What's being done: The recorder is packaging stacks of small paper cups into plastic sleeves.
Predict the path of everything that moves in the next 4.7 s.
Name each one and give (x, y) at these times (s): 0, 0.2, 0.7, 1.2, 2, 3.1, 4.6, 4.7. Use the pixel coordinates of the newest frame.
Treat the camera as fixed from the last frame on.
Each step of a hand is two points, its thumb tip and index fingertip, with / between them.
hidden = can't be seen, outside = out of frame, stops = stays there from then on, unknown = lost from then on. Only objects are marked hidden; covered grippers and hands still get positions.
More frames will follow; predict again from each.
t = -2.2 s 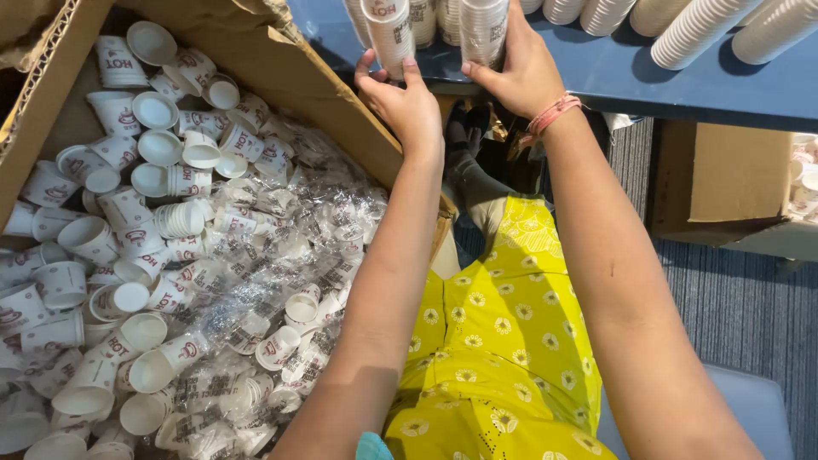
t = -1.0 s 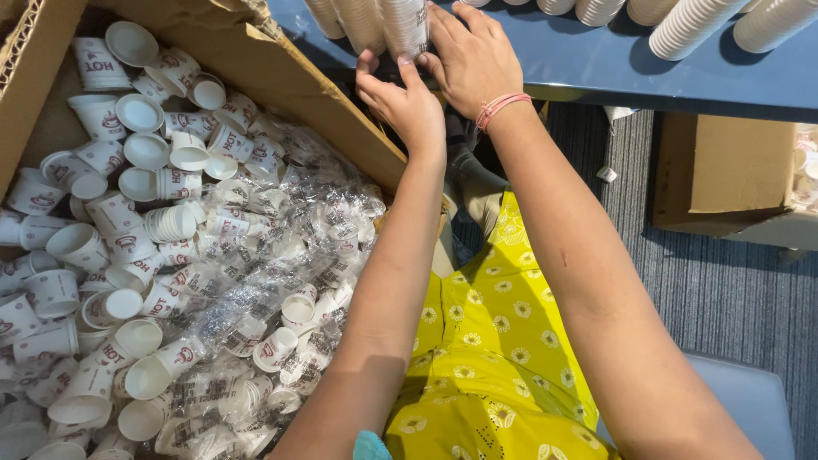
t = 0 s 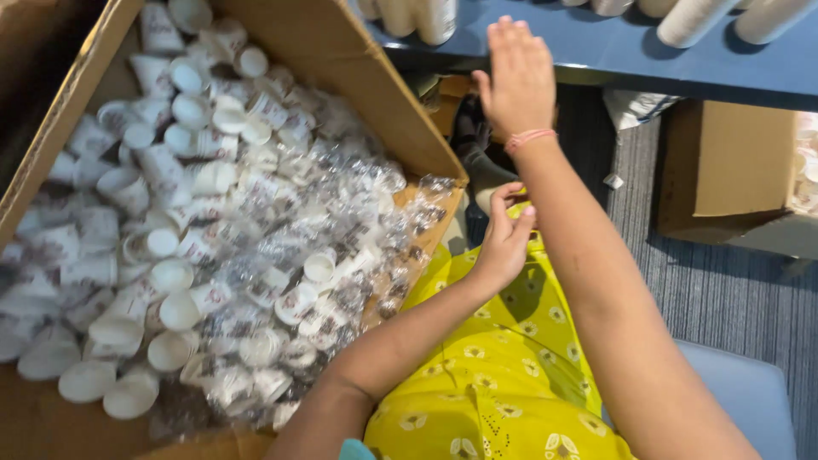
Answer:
clear printed plastic sleeve: hidden hidden hidden (282, 177) hidden (490, 306) (424, 192) (428, 190)
left hand: (526, 204)/(516, 182) (480, 196)/(461, 168) (357, 182)/(318, 136) (288, 173)/(271, 158) (470, 330)/(501, 302) (462, 238)/(471, 222) (422, 239)/(413, 179) (427, 236)/(417, 180)
right hand: (477, 74)/(496, 23) (516, 140)/(539, 95) (497, 227)/(498, 206) (497, 229)/(498, 212) (470, 323)/(485, 244) (544, 243)/(540, 218) (508, 260)/(474, 211) (510, 261)/(478, 211)

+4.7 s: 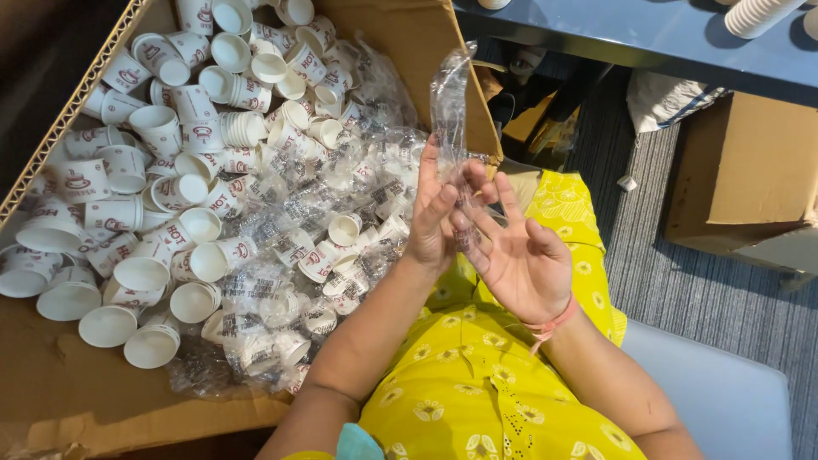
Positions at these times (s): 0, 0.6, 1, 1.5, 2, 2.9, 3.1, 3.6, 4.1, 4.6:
stack of white paper cups: (759, 15) (759, 15) (759, 15) (759, 15) (759, 15) (778, 11) (797, 1) (760, 9) (559, 198) (488, 254)
clear printed plastic sleeve: (454, 147) (441, 145) (444, 184) (430, 191) (431, 195) (421, 183) (422, 182) (422, 183) (413, 169) (410, 164)
left hand: (451, 192)/(440, 139) (471, 194)/(412, 136) (454, 199)/(450, 133) (418, 176)/(406, 128) (414, 182)/(403, 141) (392, 168)/(391, 133) (389, 164)/(397, 132) (389, 162)/(402, 138) (379, 137)/(393, 119) (388, 149)/(402, 111)
right hand: (535, 222)/(501, 174) (483, 251)/(500, 182) (479, 266)/(492, 194) (549, 403)/(572, 396) (574, 457)/(554, 438) (724, 39)/outside (729, 33)/outside (694, 49)/(784, 14) (534, 232)/(558, 196) (489, 287)/(504, 242)

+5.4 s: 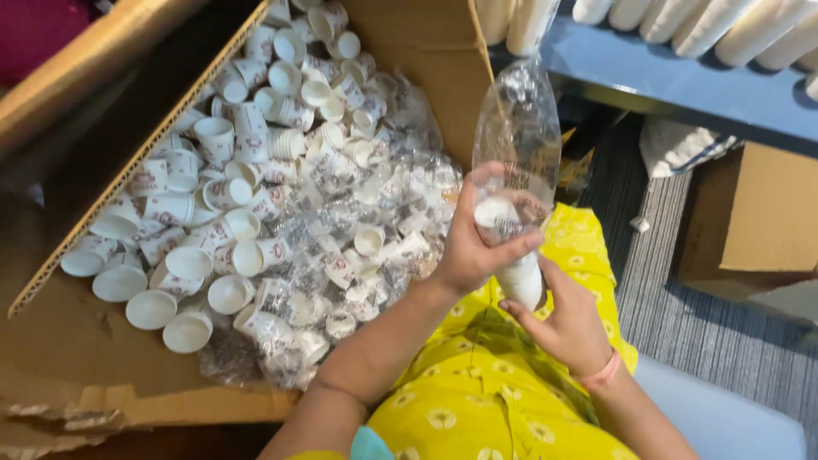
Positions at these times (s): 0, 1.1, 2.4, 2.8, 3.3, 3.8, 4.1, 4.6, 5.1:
stack of white paper cups: (510, 249) (536, 237) (518, 218) (518, 218) (536, 223) (497, 246) (521, 245) (545, 235) (575, 295)
clear printed plastic sleeve: (516, 153) (536, 168) (513, 200) (511, 209) (533, 226) (494, 247) (515, 249) (539, 239) (569, 300)
left hand: (533, 232)/(504, 160) (557, 254)/(553, 240) (549, 265)/(538, 244) (563, 286)/(549, 251) (532, 255)/(538, 277) (499, 261)/(513, 281) (515, 276)/(519, 297) (519, 247)/(517, 279) (472, 200)/(477, 219)
right hand: (504, 305)/(531, 256) (516, 288)/(569, 253) (519, 263)/(554, 231) (540, 262)/(555, 247) (554, 248)/(561, 235) (503, 254)/(507, 247) (538, 269)/(525, 229) (554, 257)/(552, 245) (580, 241)/(575, 223)

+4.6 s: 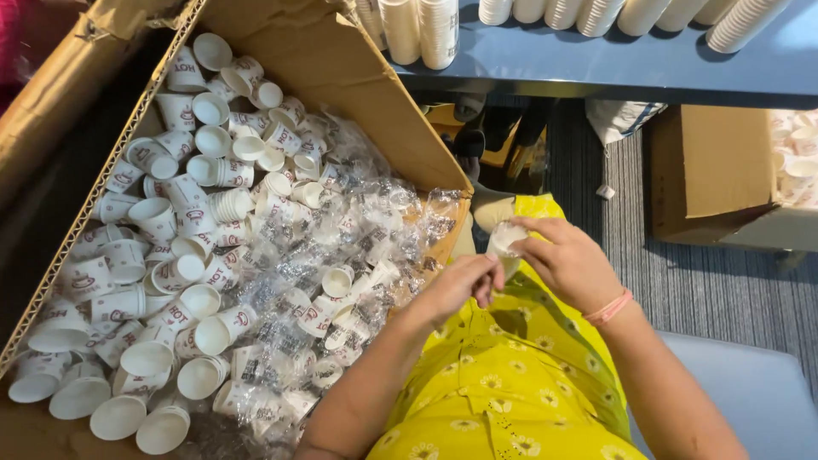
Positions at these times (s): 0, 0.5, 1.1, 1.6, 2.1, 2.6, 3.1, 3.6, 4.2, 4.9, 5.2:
stack of white paper cups: (506, 245) (544, 299) (538, 274) (520, 258) (517, 273) (520, 277) (526, 284) (528, 283) (494, 270) (493, 305) (545, 259)
clear printed plastic sleeve: (506, 245) (544, 299) (538, 274) (520, 258) (517, 273) (520, 277) (526, 284) (528, 283) (494, 270) (491, 308) (547, 259)
left hand: (491, 257)/(496, 288) (434, 222)/(444, 239) (538, 298)/(510, 221) (525, 290)/(520, 242) (506, 303)/(514, 253) (509, 308)/(519, 260) (508, 314)/(518, 264) (530, 312)/(533, 268) (484, 264)/(502, 246) (496, 269)/(512, 237) (484, 254)/(493, 232)
right hand: (524, 259)/(519, 249) (542, 241)/(533, 226) (538, 245)/(530, 238) (594, 274)/(592, 272) (543, 295)/(534, 258) (536, 282)/(530, 263) (544, 286)/(534, 263) (545, 283)/(542, 267) (501, 314)/(498, 272) (535, 263)/(523, 256) (528, 252)/(499, 243)

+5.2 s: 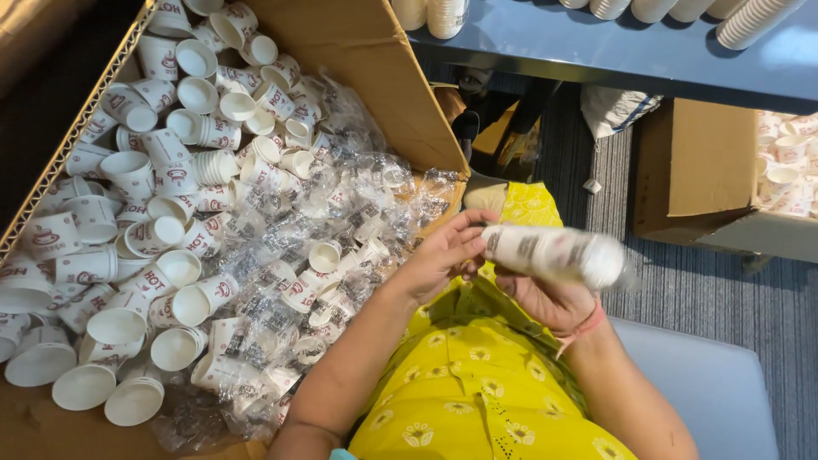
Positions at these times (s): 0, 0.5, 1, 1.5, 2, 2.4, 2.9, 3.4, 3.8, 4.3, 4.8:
stack of white paper cups: (552, 253) (494, 164) outside (494, 19) stops
clear printed plastic sleeve: (555, 253) (495, 161) outside (494, 19) stops
clear printed plastic sleeve: hidden hidden hidden hidden (364, 185) (388, 144) (395, 145) (441, 152) (447, 157) (239, 192) hidden
clear printed plastic sleeve: hidden hidden (435, 194) (435, 194) (435, 194) (435, 194) hidden hidden hidden (433, 198) (418, 181)
left hand: (483, 242)/(494, 220) (457, 221)/(460, 193) (429, 218)/(434, 187) (377, 187)/(379, 165) (377, 198)/(369, 195) (345, 175)/(349, 180) (359, 193)/(364, 190) (342, 204)/(375, 179) (370, 190)/(372, 179) (238, 216)/(179, 241) (404, 191)/(351, 156)
right hand: (528, 243)/(499, 232) (471, 230)/(467, 202) (474, 31)/outside (486, 80)/(531, 24) (492, 205)/(491, 191) (493, 176)/(495, 159) (427, 200)/(437, 148) (466, 156)/(471, 153) (482, 160)/(489, 156) (439, 217)/(424, 195) (464, 189)/(466, 181)

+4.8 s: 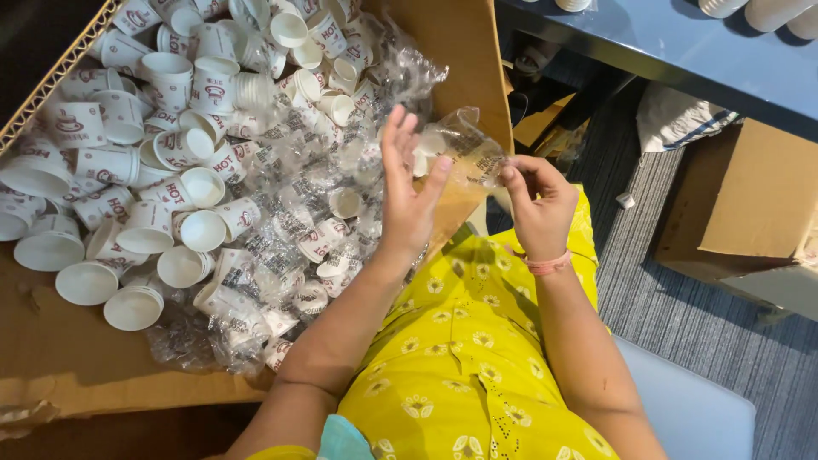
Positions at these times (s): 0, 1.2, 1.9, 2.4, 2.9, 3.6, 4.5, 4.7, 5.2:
stack of white paper cups: outside outside outside outside outside outside (511, 258) (507, 256) (516, 250)
clear printed plastic sleeve: (460, 151) (508, 160) (533, 186) (502, 185) (453, 180) (451, 170) (451, 183) (471, 198) (515, 181)
left hand: (445, 158)/(398, 109) (488, 193)/(477, 193) (533, 266)/(534, 228) (500, 188)/(509, 167) (474, 213)/(455, 147) (488, 220)/(454, 141) (500, 233)/(484, 141) (517, 242)/(494, 152) (543, 255)/(538, 226)
right hand: (506, 170)/(509, 163) (538, 194)/(558, 181) (567, 197)/(587, 197) (527, 213)/(552, 195) outside (817, 124)/outside (506, 291)/(522, 242) (496, 293)/(518, 242) (495, 295)/(517, 250)

